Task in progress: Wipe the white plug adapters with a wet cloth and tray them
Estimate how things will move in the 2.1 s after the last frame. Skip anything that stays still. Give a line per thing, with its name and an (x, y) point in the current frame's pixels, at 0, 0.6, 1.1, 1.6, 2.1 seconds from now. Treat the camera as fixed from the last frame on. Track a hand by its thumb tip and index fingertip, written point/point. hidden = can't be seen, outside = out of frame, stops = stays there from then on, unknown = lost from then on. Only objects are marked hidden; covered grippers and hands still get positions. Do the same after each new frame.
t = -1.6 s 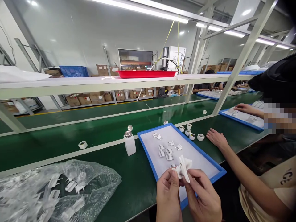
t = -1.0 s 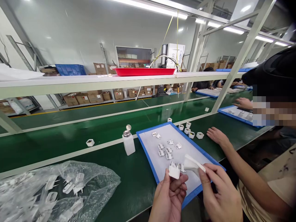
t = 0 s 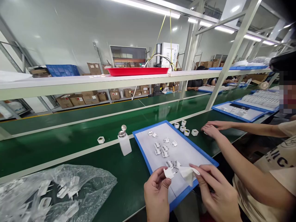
white wiping cloth: (188, 174) (188, 177) (160, 192) (145, 180) (141, 189)
white plug adapter: (170, 173) (172, 178) (143, 192) (132, 202) (132, 203)
left hand: (170, 173)/(167, 167) (164, 183)/(170, 174) (137, 197)/(144, 187) (123, 208)/(132, 197) (124, 208)/(132, 197)
right hand: (200, 174)/(191, 167) (201, 182)/(190, 176) (169, 195)/(163, 186) (147, 193)/(145, 183) (143, 196)/(140, 195)

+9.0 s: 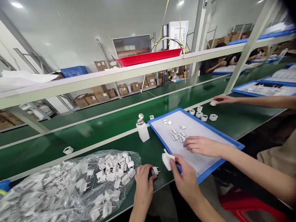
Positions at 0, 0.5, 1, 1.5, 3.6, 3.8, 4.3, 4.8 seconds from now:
white wiping cloth: (167, 160) (160, 155) (157, 168) (158, 168) (162, 174) (161, 173) (159, 165) (152, 170)
white plug adapter: (154, 171) (155, 172) (152, 173) (152, 174) (152, 175) (148, 175) (149, 171) (148, 173)
left hand: (152, 176)/(154, 168) (150, 175)/(155, 170) (149, 176)/(154, 171) (149, 176)/(154, 172) (151, 179)/(152, 166) (151, 172)/(153, 184) (143, 166)/(146, 171) (144, 177)/(150, 170)
right hand: (171, 163)/(167, 158) (165, 163)/(160, 150) (163, 184)/(153, 172) (163, 181)/(154, 166) (165, 180)/(158, 171) (162, 169)/(157, 167) (161, 163)/(156, 161) (154, 181)/(144, 176)

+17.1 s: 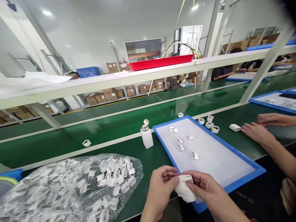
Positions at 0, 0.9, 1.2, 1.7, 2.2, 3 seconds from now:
white wiping cloth: (185, 187) (167, 139) (165, 138) (163, 139) stops
white dispenser bottle with metal cap: (147, 136) (146, 133) (147, 134) (147, 130) stops
left hand: (182, 177)/(179, 172) (150, 137)/(148, 127) (147, 138)/(152, 126) (144, 135)/(153, 123) stops
right hand: (184, 180)/(177, 177) (171, 132)/(169, 132) (171, 130)/(167, 130) (169, 130)/(165, 130) unknown

